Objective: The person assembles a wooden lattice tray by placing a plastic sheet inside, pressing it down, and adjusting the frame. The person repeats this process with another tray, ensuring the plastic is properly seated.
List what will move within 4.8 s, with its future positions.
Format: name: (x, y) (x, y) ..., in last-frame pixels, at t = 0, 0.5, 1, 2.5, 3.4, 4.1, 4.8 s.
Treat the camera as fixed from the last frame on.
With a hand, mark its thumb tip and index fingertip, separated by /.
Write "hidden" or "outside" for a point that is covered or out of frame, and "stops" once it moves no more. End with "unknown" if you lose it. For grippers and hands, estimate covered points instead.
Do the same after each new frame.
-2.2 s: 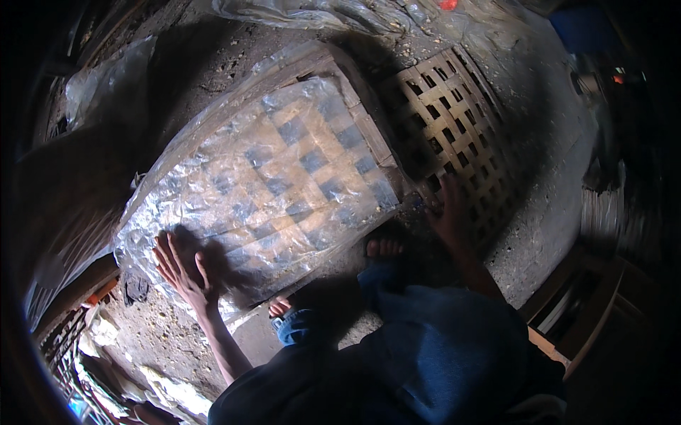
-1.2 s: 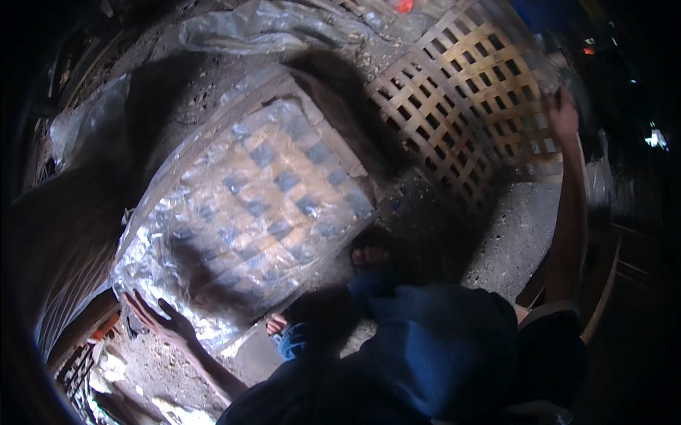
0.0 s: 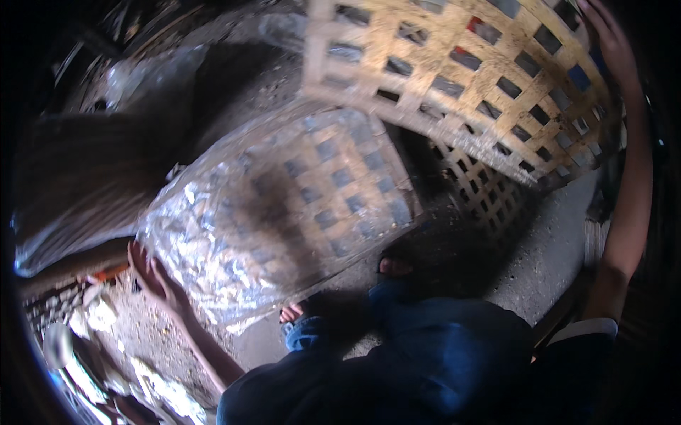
woven bamboo lattice tray: (473, 155) (279, 211) (276, 216) (279, 217) (290, 217) stops
left hand: (154, 255)/(134, 240) (189, 294)/(190, 284) (203, 289)/(200, 282) (205, 296)/(197, 289) (204, 301)/(196, 294) (198, 297)/(190, 291) (198, 299)/(189, 292)

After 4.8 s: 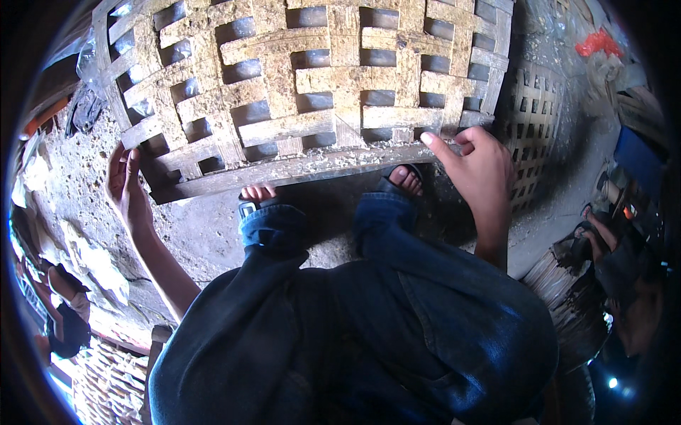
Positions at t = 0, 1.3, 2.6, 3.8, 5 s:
woven bamboo lattice tray: (314, 55) (310, 56) (302, 54) (309, 56) (304, 66)
left hand: (131, 153)/(123, 141) (131, 157)/(125, 147) (129, 152)/(125, 142) (356, 191)/(391, 163) (155, 209)/(153, 189)
right hand: (431, 142)/(464, 144) (519, 149)/(517, 145) (458, 152)/(499, 142) (417, 145)/(481, 118) (402, 147)/(462, 110)

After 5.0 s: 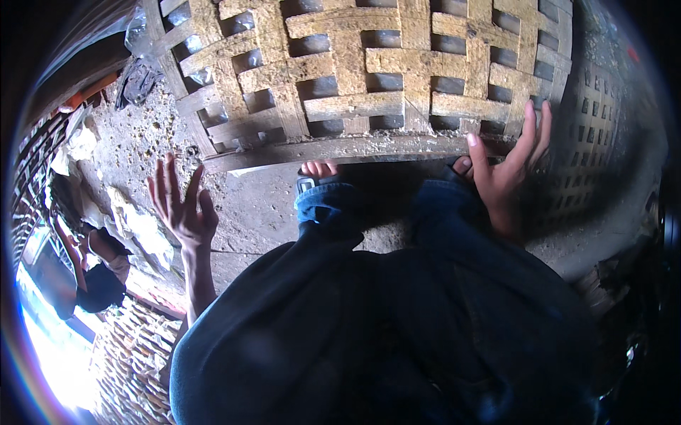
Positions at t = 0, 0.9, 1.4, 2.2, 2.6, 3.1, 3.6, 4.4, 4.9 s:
woven bamboo lattice tray: (367, 45) (376, 21) stops
left hand: (208, 180)/(207, 160) (156, 129)/(124, 111) (338, 79)/(315, 19) (357, 66)/(338, 6) stops
right hand: (468, 134)/(528, 101) (543, 103)/(581, 89) (560, 100)/(593, 88) (558, 58)/(591, 42) (504, 36)/(528, 5) (473, 49)/(464, 32) (476, 42)/(476, 31) (513, 122)/(515, 115) (496, 49)/(507, 34)

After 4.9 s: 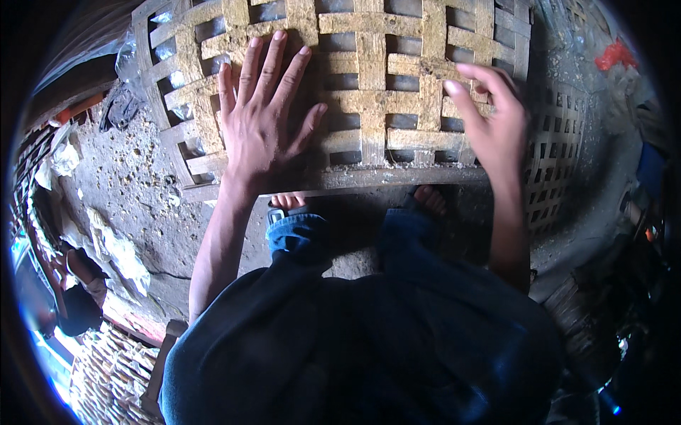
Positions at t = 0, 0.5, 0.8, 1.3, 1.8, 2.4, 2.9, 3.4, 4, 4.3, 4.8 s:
left hand: (320, 104)/(311, 48) (322, 104)/(311, 49) (317, 104)/(310, 53) (308, 153)/(308, 129) (316, 155)/(324, 139) (312, 151)/(318, 136) stops
right hand: (452, 84)/(464, 67) (427, 67)/(437, 63) (433, 69)/(438, 64) (392, 168)/(402, 156) (388, 165)/(398, 161) (461, 153)/(465, 154) (555, 130)/(550, 126) (507, 131)/(506, 122) (431, 162)/(445, 155) (433, 155)/(443, 155) (565, 107)/(566, 89)

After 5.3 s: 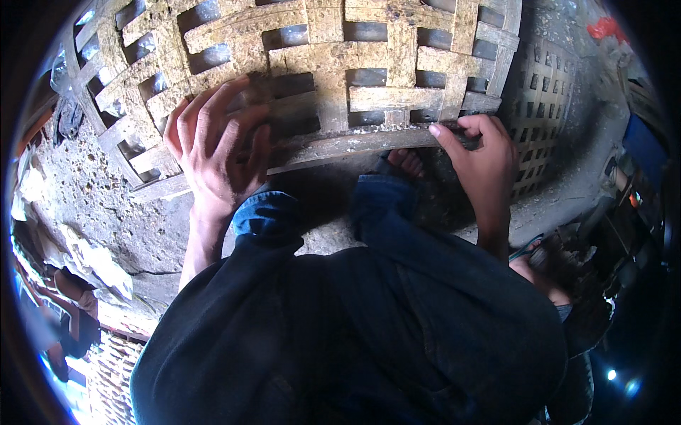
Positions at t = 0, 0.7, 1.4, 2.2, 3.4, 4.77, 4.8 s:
left hand: (260, 124)/(262, 109) (261, 122)/(265, 108) (262, 122)/(266, 107) (263, 122)/(267, 105) (353, 148)/(362, 124) (155, 118)/(135, 100) (117, 137)/(102, 126)
right hand: (440, 131)/(462, 126) (454, 123)/(462, 126) (600, 62)/(600, 48) (410, 141)/(389, 130) (578, 58)/(577, 45) (418, 121)/(424, 121) (420, 121)/(426, 121)

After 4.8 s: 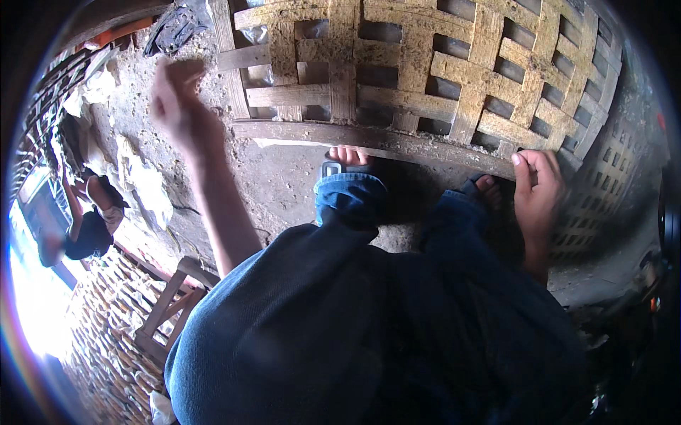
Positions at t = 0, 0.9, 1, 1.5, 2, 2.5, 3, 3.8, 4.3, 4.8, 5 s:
left hand: (253, 53)/(238, 36) (334, 133)/(355, 117) (332, 132)/(348, 116) (321, 112)/(344, 89) (302, 99)/(350, 102) (317, 112)/(341, 112) (166, 127)/(161, 125) (201, 120)/(199, 118) (380, 146)/(400, 119) (363, 140)/(369, 121) (373, 154)/(394, 134)
right hand: (518, 157)/(522, 160) (483, 162)/(490, 162) (483, 160)/(489, 160) (537, 174)/(536, 175) (498, 133)/(483, 110) (447, 128)/(418, 127) (433, 142)/(435, 133) (515, 94)/(523, 91) (546, 123)/(554, 113) (429, 146)/(428, 133) (428, 147)/(428, 134)

